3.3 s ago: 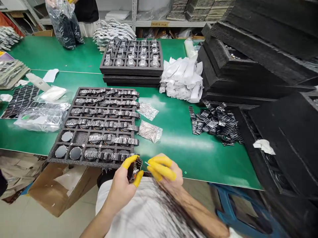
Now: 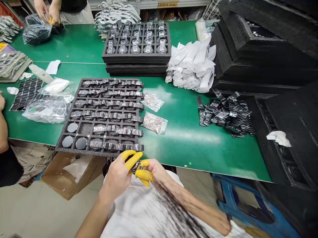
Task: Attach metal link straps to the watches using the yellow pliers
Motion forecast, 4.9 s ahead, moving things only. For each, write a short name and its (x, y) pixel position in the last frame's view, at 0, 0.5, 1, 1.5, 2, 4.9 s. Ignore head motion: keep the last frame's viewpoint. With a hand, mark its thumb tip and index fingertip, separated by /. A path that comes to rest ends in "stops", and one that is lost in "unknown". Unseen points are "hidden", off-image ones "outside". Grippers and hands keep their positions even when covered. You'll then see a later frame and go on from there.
black watch with metal link strap: (134, 167) (133, 161) (131, 163) (123, 173) (81, 138) (85, 131)
left hand: (127, 166)/(141, 154) (135, 172)/(143, 154) (135, 173)/(142, 159) (121, 174)/(126, 150) (79, 134)/(87, 130) unknown
right hand: (134, 174)/(137, 177) (139, 163)/(137, 170) (137, 166)/(131, 170) (134, 176)/(128, 158) (100, 136)/(90, 131) (158, 122)/(155, 121)

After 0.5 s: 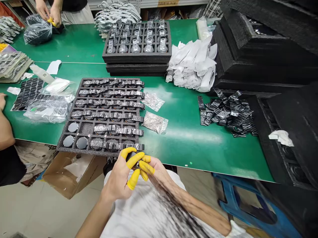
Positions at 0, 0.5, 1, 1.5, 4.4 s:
black watch with metal link strap: (133, 161) (132, 162) (124, 172) (82, 138) (86, 130)
left hand: (136, 171)/(144, 154) (136, 172)/(143, 158) (122, 173)/(127, 149) (80, 134)/(88, 130) unknown
right hand: (140, 163)/(138, 169) (137, 165)/(132, 170) (135, 175)/(129, 158) (100, 136)/(91, 131) (158, 122)/(156, 120)

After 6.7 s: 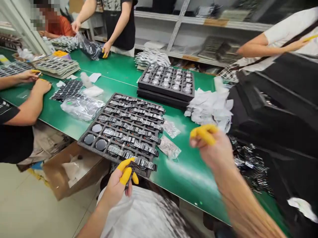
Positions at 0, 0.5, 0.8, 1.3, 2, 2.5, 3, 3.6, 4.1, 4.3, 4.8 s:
black metal link strap: (130, 173) (141, 170) (141, 171) (143, 176) (145, 181) (146, 182) (153, 193) (154, 187) (159, 202) (179, 190) (179, 182)
left hand: (131, 168)/(133, 161) (140, 171)/(144, 164) (139, 172)/(143, 165) (144, 173)/(150, 169) (143, 174)/(150, 184) (147, 175)/(154, 181) (153, 198)/(155, 207) (152, 192)/(163, 189) (148, 194)/(151, 182) (104, 148)/(106, 145) (105, 139)/(104, 135)
right hand: (194, 129)/(199, 134) (151, 166)/(150, 164) (149, 168)/(148, 166) (150, 166)/(154, 167) (154, 178)/(147, 171) (155, 179)/(147, 170) (164, 196)/(151, 188) (164, 194)/(150, 181) (176, 205)/(172, 202) (188, 190)/(183, 192) (189, 172)/(179, 176)

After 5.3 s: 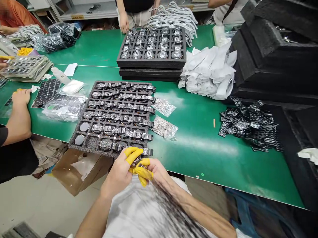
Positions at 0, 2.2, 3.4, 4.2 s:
round black watch case: (136, 161) hidden (139, 172) (131, 167)
black metal link strap: (143, 169) hidden (146, 163) (145, 181)
right hand: (134, 170)/(138, 176) (175, 135)/(174, 134) (156, 160)/(154, 158) (167, 170)/(158, 172)

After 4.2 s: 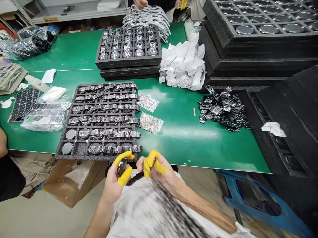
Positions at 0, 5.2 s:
round black watch case: (121, 168) (80, 149)
black metal link strap: (135, 178) (83, 149)
left hand: (130, 168)/(131, 155) (166, 175)/(158, 147)
right hand: (153, 164)/(147, 168) (184, 153)/(183, 157)

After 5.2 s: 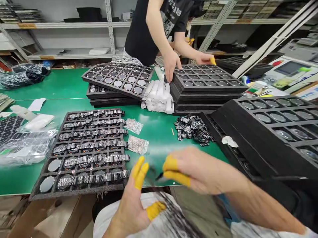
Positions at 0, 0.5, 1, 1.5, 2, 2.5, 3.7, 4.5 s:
round black watch case: (54, 165) (54, 165) (54, 165) (54, 165) (54, 165) (54, 165) (56, 165) (96, 176)
black metal link strap: (157, 177) (130, 191) (128, 189) (126, 183) (129, 186) (129, 187) (152, 180) (128, 195)
left hand: (156, 200)/(146, 170) (132, 198)/(137, 192) (127, 197)/(138, 195) (124, 184)/(134, 186) (131, 187)/(129, 176) (128, 194)/(128, 176) (61, 167)/(53, 169) (100, 175)/(97, 172)
right hand: (165, 173)/(167, 178) (140, 147)/(144, 145) (154, 148)/(151, 151) (158, 148)/(154, 148) (140, 175)/(143, 180) (134, 184)/(141, 189) (154, 168)/(153, 175) (125, 182)/(122, 190)

